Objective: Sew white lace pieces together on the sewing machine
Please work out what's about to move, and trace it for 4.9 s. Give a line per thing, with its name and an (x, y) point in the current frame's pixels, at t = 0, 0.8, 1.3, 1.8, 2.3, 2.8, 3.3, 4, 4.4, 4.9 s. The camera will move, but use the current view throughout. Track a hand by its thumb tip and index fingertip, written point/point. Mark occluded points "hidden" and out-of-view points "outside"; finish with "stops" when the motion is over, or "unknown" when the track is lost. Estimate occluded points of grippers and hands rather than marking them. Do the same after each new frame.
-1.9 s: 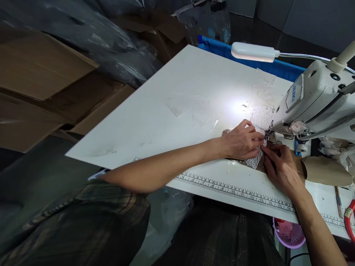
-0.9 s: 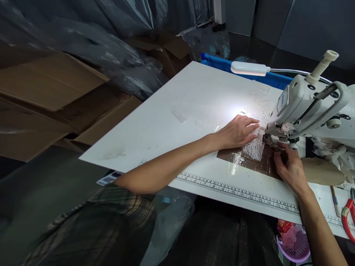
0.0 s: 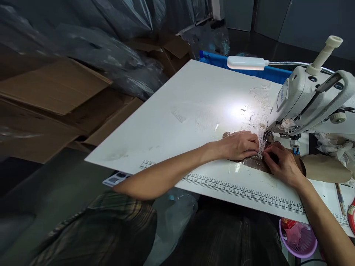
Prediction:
white lace piece: (260, 138) (260, 139) (260, 140) (260, 141) (260, 134) (259, 130) (259, 126) (257, 121) (257, 120) (256, 118)
left hand: (257, 152)/(257, 153) (259, 147)/(257, 149) (258, 151)/(255, 154) (259, 153)/(254, 157) (256, 159)/(255, 156) (255, 159)/(257, 152) (256, 158)/(259, 146) (259, 157)/(262, 140) (258, 155)/(262, 138) (261, 153)/(264, 123)
right hand: (264, 153)/(263, 156) (272, 151)/(266, 147) (266, 161)/(256, 157) (269, 155)/(261, 145) (269, 155)/(260, 147) (269, 150)/(261, 141) (269, 153)/(261, 144) (277, 146)/(274, 145) (274, 145)/(272, 144) (274, 151)/(271, 143)

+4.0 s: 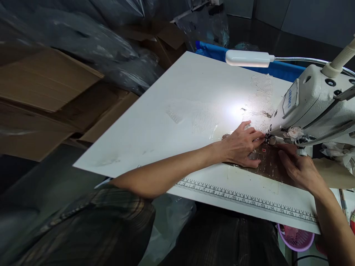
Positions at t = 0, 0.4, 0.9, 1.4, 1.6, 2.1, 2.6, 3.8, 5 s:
white lace piece: hidden hidden hidden hidden hidden (222, 117) (255, 189) (250, 159) (244, 156)
left hand: (260, 161)/(264, 142) (260, 158)/(264, 140) (263, 156)/(267, 125) (221, 107)/(213, 103) (192, 104)/(185, 98) (228, 122)/(226, 121) (252, 158)/(246, 158) (254, 151)/(254, 141) (242, 145)/(242, 134)
right hand: (280, 150)/(277, 147) (277, 149)/(275, 147) (277, 155)/(273, 145) (275, 154)/(272, 147) (275, 153)/(271, 145) (263, 169)/(260, 153) (265, 196)/(266, 194) (261, 154)/(262, 151) (259, 160)/(254, 146)

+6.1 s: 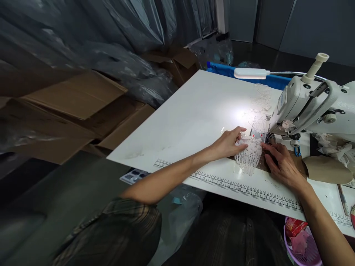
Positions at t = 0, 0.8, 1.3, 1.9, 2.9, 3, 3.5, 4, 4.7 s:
white lace piece: (249, 152) (249, 153) (249, 153) (251, 154) (256, 152) (257, 152) (258, 151) (259, 150) (260, 146)
left hand: (247, 145)/(247, 131) (246, 145)/(246, 132) (246, 145)/(246, 132) (257, 151)/(257, 153) (259, 153)/(265, 144) (259, 153)/(265, 144) (261, 152)/(265, 143) (260, 155)/(260, 151) (264, 148)/(265, 140)
right hand: (266, 155)/(258, 145) (272, 153)/(266, 146) (266, 165)/(255, 156) (265, 164)/(256, 156) (268, 158)/(260, 151) (268, 158)/(260, 151) (268, 158)/(261, 151) (268, 158)/(261, 150) (269, 153)/(265, 143)

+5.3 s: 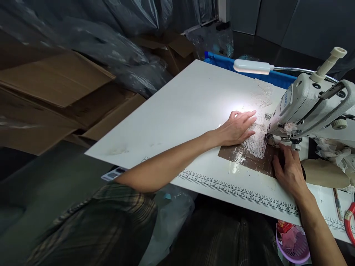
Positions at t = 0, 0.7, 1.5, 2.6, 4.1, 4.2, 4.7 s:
white lace piece: (256, 137) (260, 140) (262, 141) (262, 141) (261, 140) (261, 140) (259, 135)
left hand: (253, 132)/(256, 123) (261, 153)/(259, 150) (258, 152)/(256, 155) (261, 148)/(258, 151) (257, 157)/(253, 158) (256, 158)/(254, 157) (256, 158)/(257, 152)
right hand: (275, 156)/(276, 143) (263, 154)/(262, 154) (267, 163)/(256, 158) (271, 157)/(261, 149) (269, 158)/(259, 151) (269, 158)/(259, 150) (269, 154)/(260, 144)

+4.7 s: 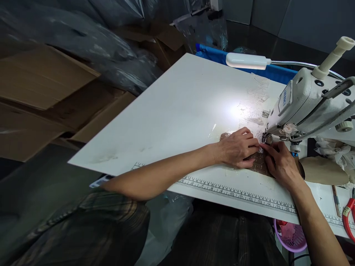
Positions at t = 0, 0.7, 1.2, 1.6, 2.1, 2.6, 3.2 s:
white lace piece: (257, 134) (256, 128) (255, 123) (256, 123) (256, 120) (241, 126) (244, 128)
blue-handled thread snips: (295, 151) (295, 151) hidden hidden hidden (278, 160) (258, 141)
left hand: (254, 159)/(255, 152) (255, 158)/(257, 147) (257, 156)/(260, 142) (257, 155)/(261, 139) (258, 153)/(261, 135) (240, 139)/(235, 144) (240, 135)/(238, 138)
right hand: (268, 154)/(258, 143) (268, 154)/(259, 143) (279, 143)/(273, 148) (275, 147)/(275, 145) (290, 145)/(291, 144) (277, 164)/(276, 164) (260, 146)/(261, 138)

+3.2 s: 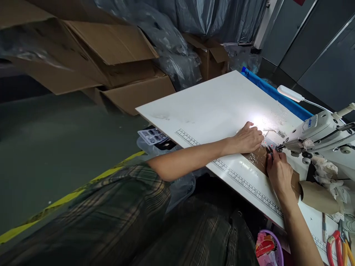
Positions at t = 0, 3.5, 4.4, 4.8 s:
white lace piece: (277, 120) (252, 149) (240, 186) (240, 186)
white lace piece: (263, 137) (242, 187) (212, 224) (207, 231)
blue-handled thread snips: (270, 151) (282, 206) (231, 213) (229, 210)
left hand: (259, 141)/(255, 144) (250, 167)/(246, 168) (225, 226)/(224, 210) (226, 224)/(223, 216)
right hand: (270, 156)/(271, 151) (272, 196)/(273, 200) (229, 222)/(224, 216) (233, 208)/(223, 210)

